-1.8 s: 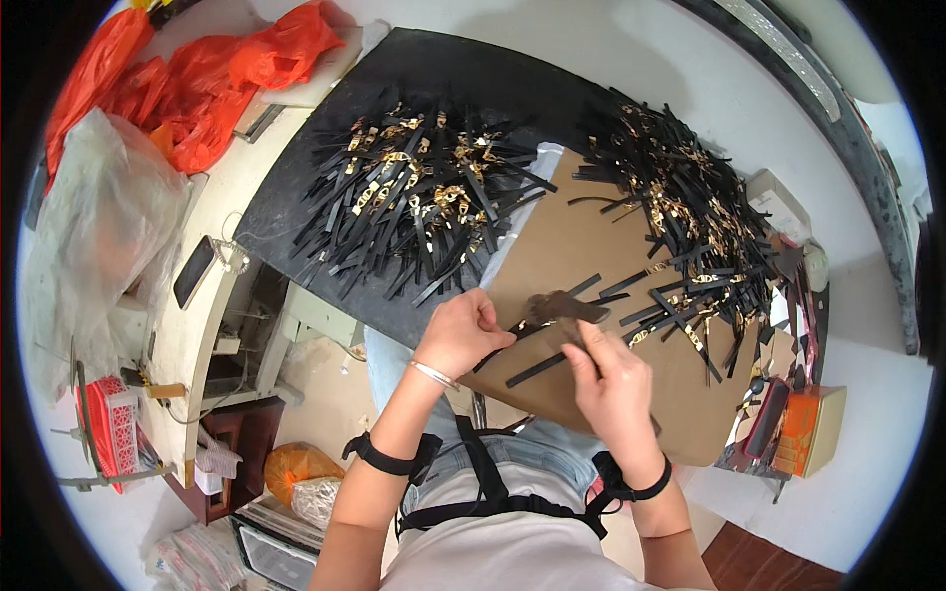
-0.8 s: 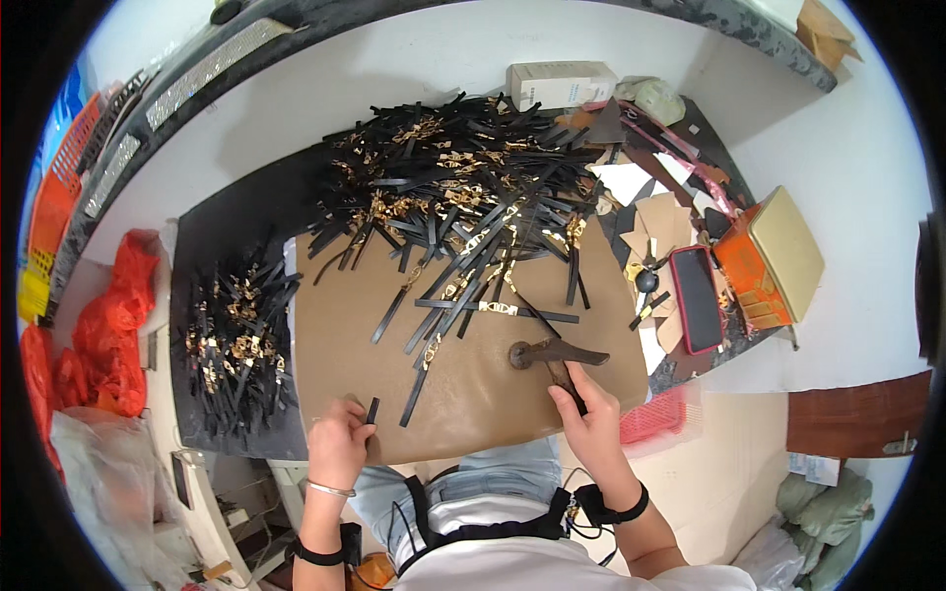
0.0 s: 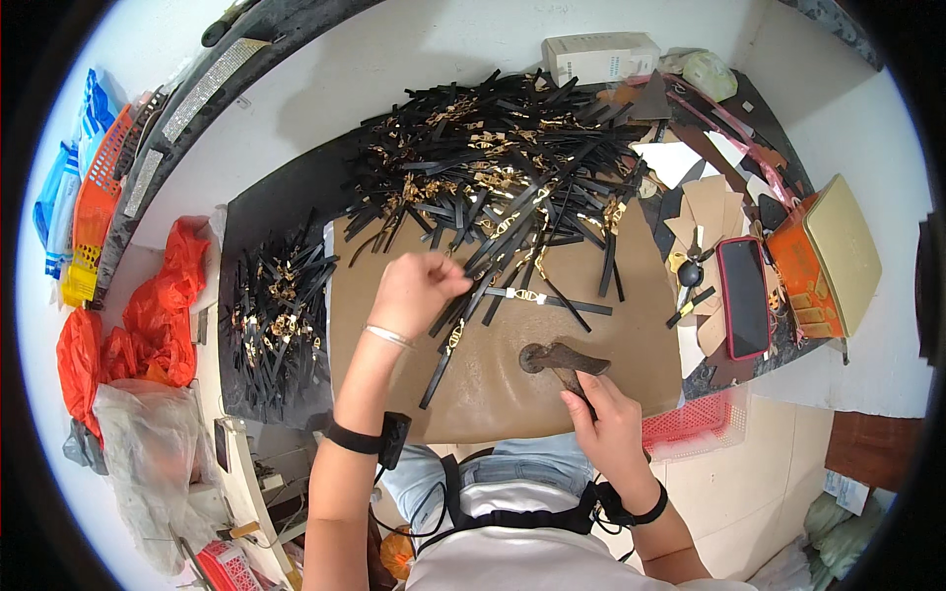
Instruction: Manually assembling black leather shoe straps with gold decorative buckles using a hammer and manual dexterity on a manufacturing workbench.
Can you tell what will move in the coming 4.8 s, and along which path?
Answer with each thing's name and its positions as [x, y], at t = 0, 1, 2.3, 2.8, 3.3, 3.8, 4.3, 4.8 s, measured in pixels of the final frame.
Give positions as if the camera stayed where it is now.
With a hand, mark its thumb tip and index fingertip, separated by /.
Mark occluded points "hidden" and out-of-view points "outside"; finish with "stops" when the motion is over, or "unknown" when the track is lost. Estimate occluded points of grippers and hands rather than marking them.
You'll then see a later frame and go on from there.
hammer with dark handle: [573, 384] [602, 364] [615, 394] [629, 391] [647, 390] [581, 430] [475, 421] [450, 406]
bunch of black straps with gold buckles: [485, 275] [428, 336] [440, 366] [448, 358] [452, 362] [441, 360] stops
left hand: [466, 287]/[456, 280] [393, 339]/[387, 325] [428, 417]/[445, 392] [506, 396]/[514, 375] [479, 392]/[479, 386] [415, 378]/[415, 378] [414, 396]/[405, 385] [405, 378]/[399, 371]
right hand: [566, 396]/[576, 372] [595, 376]/[607, 345] [599, 410]/[618, 373] [616, 409]/[637, 372] [633, 407]/[655, 372] [575, 438]/[588, 410] [473, 432]/[466, 408] [455, 415]/[435, 384]

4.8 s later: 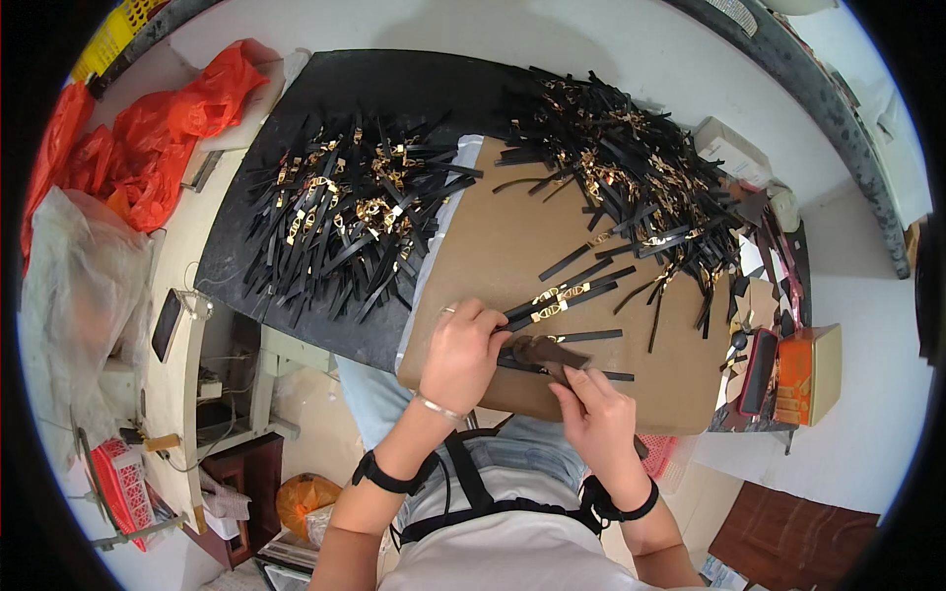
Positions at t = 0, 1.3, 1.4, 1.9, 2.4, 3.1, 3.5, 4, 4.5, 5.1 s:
hammer with dark handle: [568, 378] [655, 331] [653, 337] [600, 336] [592, 317] [689, 368] [685, 365] [673, 379] [667, 381] [662, 382]
bunch of black straps with gold buckles: [551, 322] [544, 332] [546, 333] [543, 333] [542, 333] [538, 345] [533, 336] [509, 329] [473, 316] [445, 170]
left hand: [498, 334]/[498, 325] [501, 338]/[502, 329] [486, 351]/[493, 336] [478, 355]/[491, 336] [489, 354]/[490, 336] [508, 366]/[502, 346] [507, 359]/[497, 338] [483, 359]/[463, 365] [448, 325]/[452, 335] [485, 189]/[476, 144]
right hand: [562, 388]/[566, 353] [644, 344]/[659, 314] [645, 346]/[661, 316] [590, 347]/[596, 318] [585, 325]/[592, 293] [684, 373]/[696, 352] [683, 370]/[695, 349] [675, 381]/[682, 360] [662, 387]/[679, 359] [653, 384]/[669, 358]

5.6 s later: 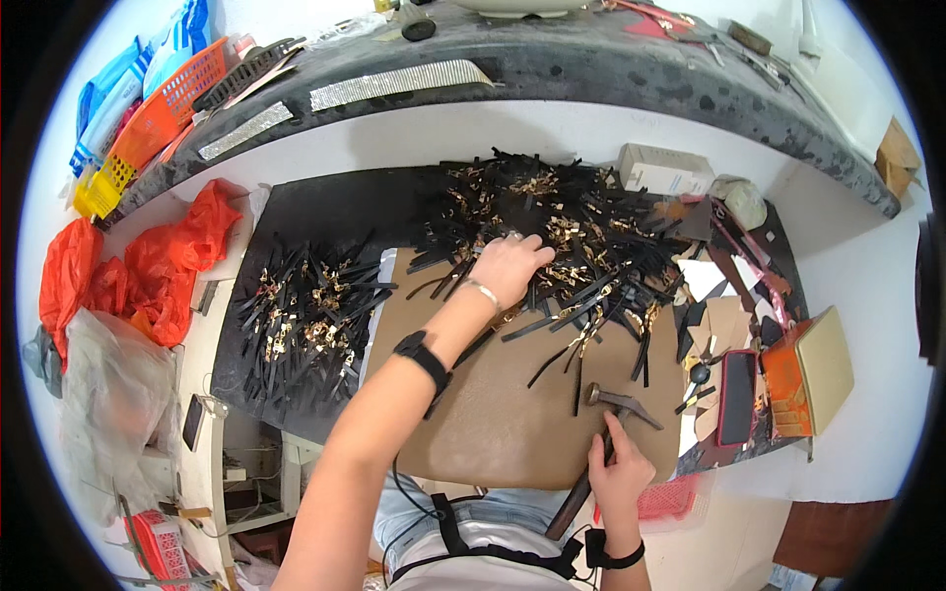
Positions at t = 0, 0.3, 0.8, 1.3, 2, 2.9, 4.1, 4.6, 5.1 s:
hammer with dark handle: [608, 436] [614, 434] [623, 435] [638, 433] [596, 445] [584, 455] [499, 440] [524, 436] [468, 445]
bunch of black straps with gold buckles: [535, 266] [485, 332] [492, 333] [473, 368] [486, 372] [463, 420] [456, 428] stops
left hand: [519, 274]/[542, 261] [441, 354]/[467, 333] [490, 349]/[480, 306] [448, 430]/[458, 391] [466, 404]/[454, 395] [445, 459]/[438, 449] [433, 466]/[423, 450] [396, 451]/[392, 450] [402, 443]/[394, 441]
right hand: [598, 439]/[610, 415] [604, 439]/[614, 414] [615, 435]/[623, 413] [627, 442]/[676, 403] [594, 461]/[603, 435] [572, 470]/[589, 441] [498, 450]/[488, 421] [519, 447]/[525, 426] [466, 453]/[456, 426]

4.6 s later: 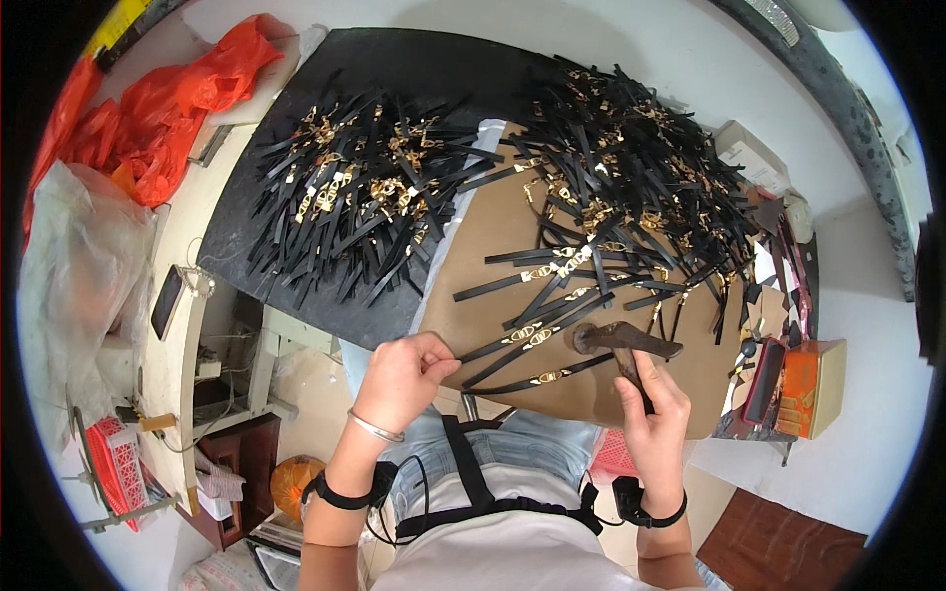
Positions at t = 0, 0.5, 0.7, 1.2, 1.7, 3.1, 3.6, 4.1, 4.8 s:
hammer with dark handle: [628, 368] [563, 369] [638, 339] [635, 335] [597, 333] [644, 343] [689, 367] stops
bunch of black straps with gold buckles: [535, 340] [529, 344] [543, 335] [542, 324] [517, 333] [528, 336] [536, 338] [477, 237] hidden
left hand: [453, 364]/[445, 362] [463, 355]/[452, 351] [528, 315]/[518, 308] [491, 316]/[486, 308] [432, 374]/[444, 352] [514, 366]/[486, 303] [517, 361]/[508, 325] [449, 259]/[447, 252] [563, 325]/[562, 302]
right hand: [619, 379]/[632, 356] [555, 378]/[556, 344] [629, 351]/[642, 319] [628, 346]/[644, 309] [590, 347]/[599, 312] [639, 352]/[652, 323] [679, 376]/[699, 351] stops

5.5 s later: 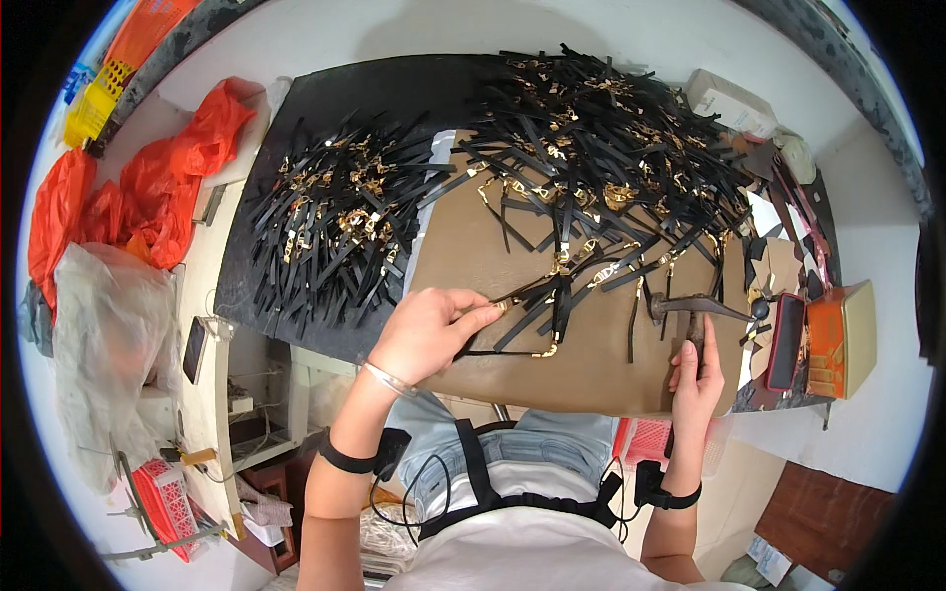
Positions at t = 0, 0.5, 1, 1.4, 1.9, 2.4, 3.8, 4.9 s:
hammer with dark handle: [695, 335] [687, 340] [682, 336] [691, 346] [675, 359] [650, 367] [539, 372] [494, 342]
black strap with gold buckle: [500, 306] [466, 284] [426, 316] [426, 316] [426, 316] [426, 316] [426, 316] [446, 322]
black strap with gold buckle: [550, 349] [550, 349] [547, 376] [546, 347] [553, 355] [505, 351] [479, 352] [479, 352]
left hand: [493, 315]/[486, 327] [465, 287]/[465, 285] [516, 393]/[540, 371] [525, 349]/[521, 338] [549, 374]/[531, 374] [493, 365]/[479, 368] [417, 317]/[405, 331] [397, 322]/[402, 312]
right hand: [687, 343]/[704, 314] [679, 351]/[698, 321] [677, 348]/[695, 321] [681, 360]/[700, 328] [663, 375]/[681, 343] [635, 390]/[654, 354] [538, 386]/[532, 363] [484, 354]/[470, 319]

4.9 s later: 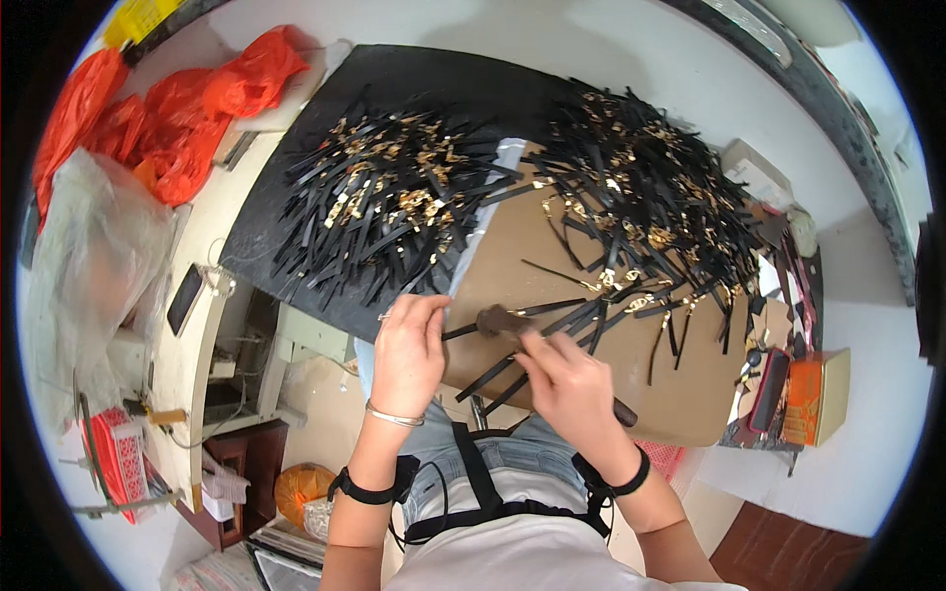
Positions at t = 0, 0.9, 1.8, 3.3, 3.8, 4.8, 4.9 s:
hammer with dark handle: [540, 349] [693, 365] [691, 365] [664, 385] [650, 391] [541, 327] [535, 338]
black strap with gold buckle: [497, 322] [461, 224] hidden hidden hidden hidden hidden
black strap with gold buckle: [517, 356] [460, 240] hidden hidden hidden hidden hidden
black strap with gold buckle: hidden [596, 306] [598, 303] [509, 315] [520, 321] [484, 312] [487, 312]
left hand: [442, 313]/[446, 304] [440, 250]/[429, 244] [556, 316]/[564, 305] [454, 350]/[467, 335] [467, 357]/[496, 331] [457, 345]/[456, 309] [460, 341]/[458, 307]
right hand: [526, 359]/[522, 323] [688, 373]/[698, 351] [684, 374]/[697, 351] [655, 397]/[668, 371] [643, 401]/[657, 375] [539, 342]/[542, 310] [525, 352]/[528, 321]

